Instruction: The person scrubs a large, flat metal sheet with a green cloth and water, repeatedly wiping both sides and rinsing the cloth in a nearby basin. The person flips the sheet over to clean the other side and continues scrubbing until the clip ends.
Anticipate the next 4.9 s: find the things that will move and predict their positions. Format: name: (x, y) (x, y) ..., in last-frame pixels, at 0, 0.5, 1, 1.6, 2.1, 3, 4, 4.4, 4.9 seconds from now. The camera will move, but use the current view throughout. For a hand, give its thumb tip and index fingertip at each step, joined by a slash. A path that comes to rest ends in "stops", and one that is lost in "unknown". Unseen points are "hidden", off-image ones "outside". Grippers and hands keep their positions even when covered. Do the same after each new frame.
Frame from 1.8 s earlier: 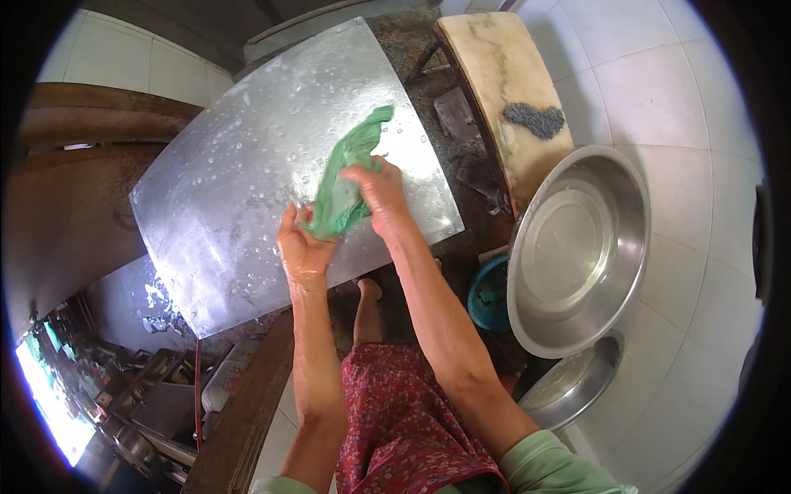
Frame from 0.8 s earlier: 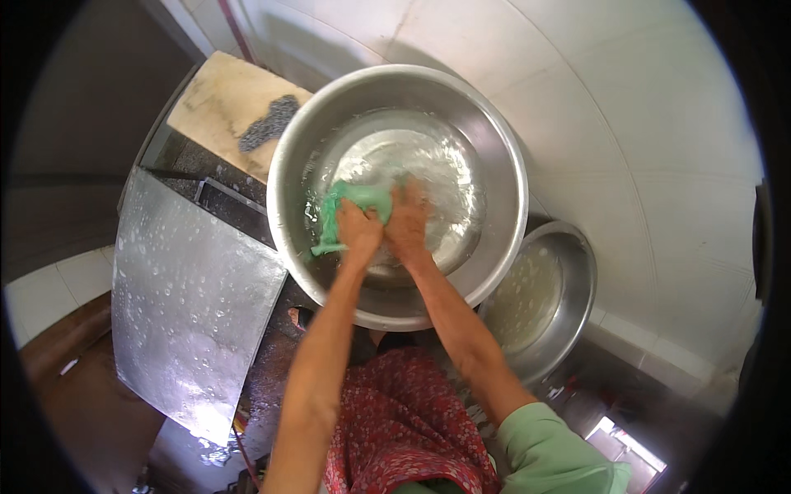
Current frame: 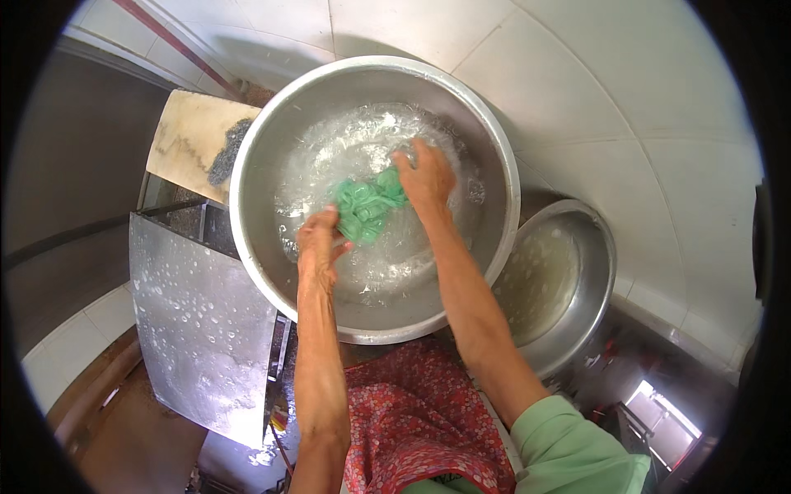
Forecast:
green cloth: (366, 205) (347, 202) (307, 222) (378, 149) (292, 239) (365, 168) (170, 321) (155, 288) (170, 398)
left hand: (327, 203)/(335, 213) (336, 201)/(345, 217) (313, 190)/(338, 183) (255, 235)/(244, 221) (248, 234)/(241, 219) (238, 241)/(238, 236) (178, 343)/(164, 339) (201, 408)/(196, 418) (202, 415)/(211, 413)
right hand: (396, 153)/(409, 146) (345, 172)/(356, 167) (315, 210)/(324, 206) (385, 109)/(399, 107) (291, 274)/(282, 241) (364, 153)/(358, 152) (183, 322)/(165, 316) (159, 292)/(145, 282) (183, 405)/(171, 398)

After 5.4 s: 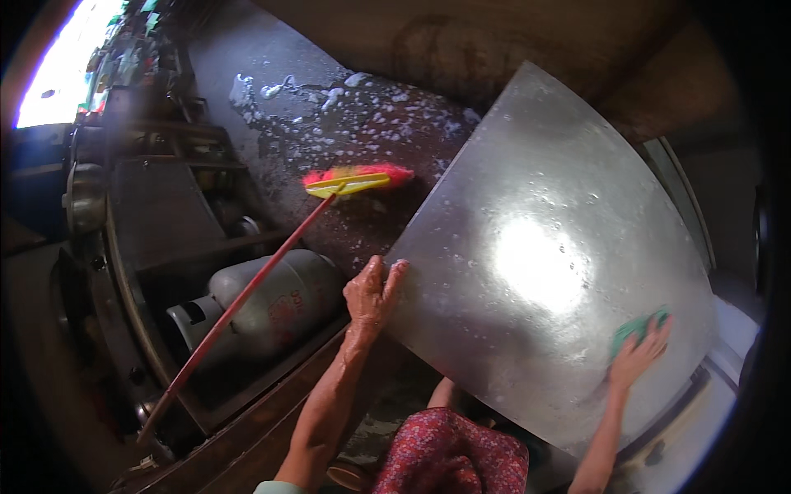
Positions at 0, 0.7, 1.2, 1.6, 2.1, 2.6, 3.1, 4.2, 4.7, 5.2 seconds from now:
green cloth: (638, 331) (431, 287) (644, 384) (575, 326) (709, 304) (622, 179) (663, 240) (604, 430) (574, 380) (586, 383)
left hand: (398, 264)/(380, 277) (381, 260)/(365, 255) (438, 294)/(394, 270) (540, 300)/(524, 262) (595, 321)/(602, 282) (607, 337)/(605, 294) (558, 312)/(556, 267) (503, 313)/(507, 276) (557, 378)/(575, 350) (404, 204)/(387, 155)
right hand: (634, 328)/(654, 310) (431, 309)/(452, 279) (638, 379)/(655, 370) (553, 343)/(585, 324) (704, 315)/(712, 317) (593, 141)/(597, 141) (647, 262)/(661, 241) (593, 449)/(603, 434) (579, 390)/(584, 379) (589, 378)/(588, 385)

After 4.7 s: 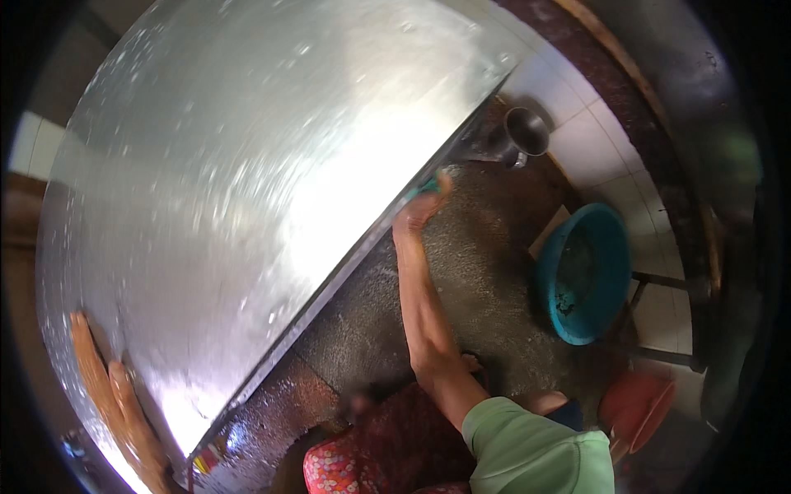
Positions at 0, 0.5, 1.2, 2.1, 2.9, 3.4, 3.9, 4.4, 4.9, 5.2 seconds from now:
green cloth: (425, 188) (427, 162) (311, 296) (182, 447) (241, 383) (264, 404) (289, 424) (295, 382) (303, 332) (309, 300)
left hand: (113, 361)/(85, 329) (96, 429)/(89, 420) (109, 434)/(115, 436) (136, 465)/(133, 458) (198, 434)/(208, 437) (211, 487)/(212, 489) outside outside outside outside
right hand: (440, 174)/(426, 167) (408, 161)/(438, 156) (292, 299)/(303, 303) (162, 446)/(157, 442) (231, 381)/(239, 378) (240, 372)/(242, 362) (260, 416)/(253, 409) (322, 295)/(318, 280) (241, 256)/(245, 239) (312, 307)/(309, 287)

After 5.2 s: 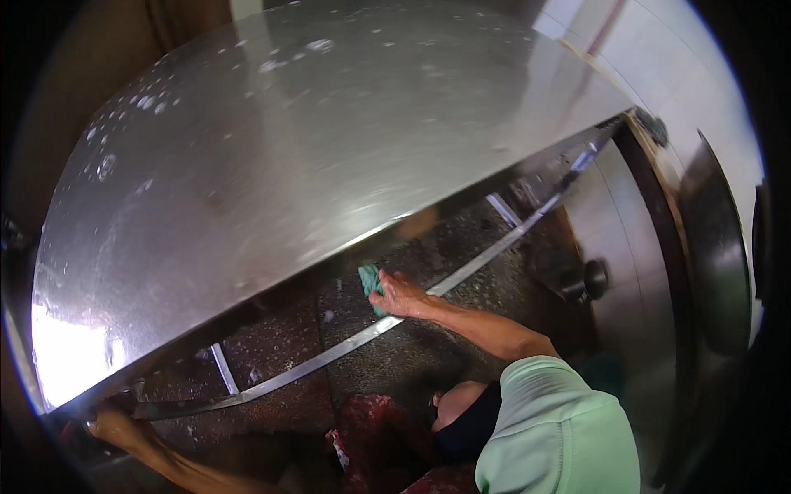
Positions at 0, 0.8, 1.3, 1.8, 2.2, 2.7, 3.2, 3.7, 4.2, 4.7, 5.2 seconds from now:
green cloth: (372, 285) (559, 250) (500, 375) (468, 232) (442, 257) (431, 399) (551, 103) (462, 219) (555, 129) (374, 51) (211, 40)
steel table with flat sheet top: (284, 154) (284, 154) (318, 214) (272, 226) (256, 198) (259, 248) (325, 240) (381, 198) (378, 171) (268, 215) (284, 231)
left hand: (88, 378)/(96, 381) (266, 367)/(251, 347) (305, 366)/(287, 363) (245, 434)/(149, 398) (225, 420)/(148, 390) (171, 427)/(117, 408) (475, 111)/(454, 64) (503, 84)/(448, 42) (501, 122)/(449, 77) (410, 97)/(343, 60) (99, 195)/(81, 176)
right hand: (372, 291)/(379, 277) (575, 215)/(556, 224) (510, 353)/(501, 351) (445, 233)/(458, 234) (429, 266)/(442, 268) (424, 401)/(430, 389) (568, 112)/(553, 110) (463, 206)/(455, 213) (544, 117)/(538, 132) (462, 76)/(469, 89) (199, 68)/(197, 62)

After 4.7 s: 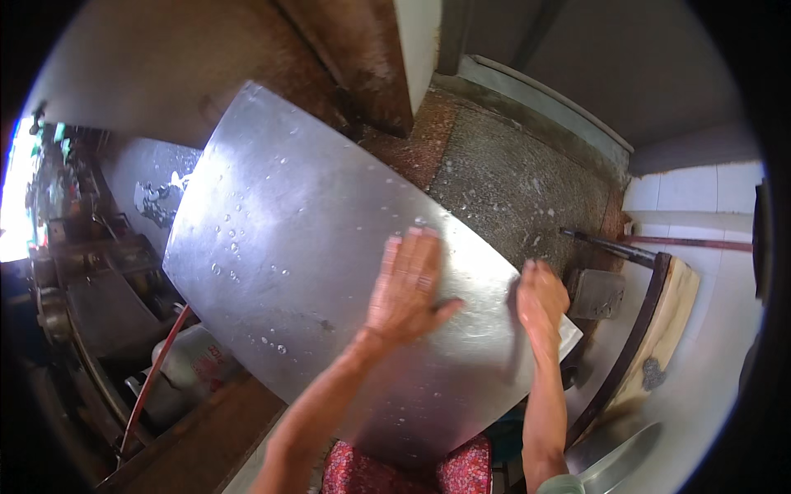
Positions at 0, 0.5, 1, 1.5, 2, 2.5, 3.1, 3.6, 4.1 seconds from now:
green cloth: (459, 233) (310, 127) (522, 390) (586, 229) (308, 302) (254, 313) (231, 167) (323, 136) (316, 133)
steel table with flat sheet top: (358, 278) (368, 267) (371, 288) (427, 232) (398, 225) (398, 225) (406, 218) (413, 168) (388, 198)
left hand: (455, 302)/(429, 239) (227, 242)/(201, 220) (174, 255)/(172, 257) (242, 305)/(241, 323) (354, 385)/(359, 397) (234, 304)/(241, 307) (218, 159)/(231, 156) (324, 131)/(334, 138) (305, 132)/(323, 138)
right hand: (525, 263)/(527, 269) (303, 169)/(299, 158) (547, 375)/(547, 369) (569, 225)/(583, 208) (299, 315)/(300, 288) (255, 323)/(253, 291) (313, 134)/(323, 88) (301, 138)/(336, 79) (298, 138)/(335, 81)

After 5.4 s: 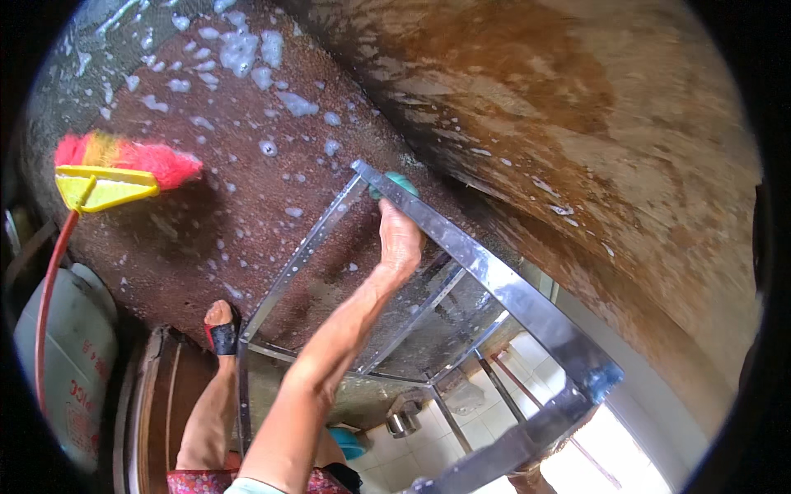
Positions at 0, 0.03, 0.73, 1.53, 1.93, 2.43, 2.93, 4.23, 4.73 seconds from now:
green cloth: (395, 186) (416, 181) (354, 226) (295, 271) (232, 280) (451, 493) (487, 458) (485, 440) (497, 469)
steel table with flat sheet top: hidden hidden hidden (476, 440) (453, 411) (471, 401) stops
left hand: (418, 200)/(413, 187) (426, 202)/(423, 186) (442, 251)/(454, 237) (285, 310)/(287, 294) (201, 293)/(206, 283) outside/(460, 487) (509, 476)/(509, 460) (482, 442)/(483, 441) (502, 476)/(512, 461)

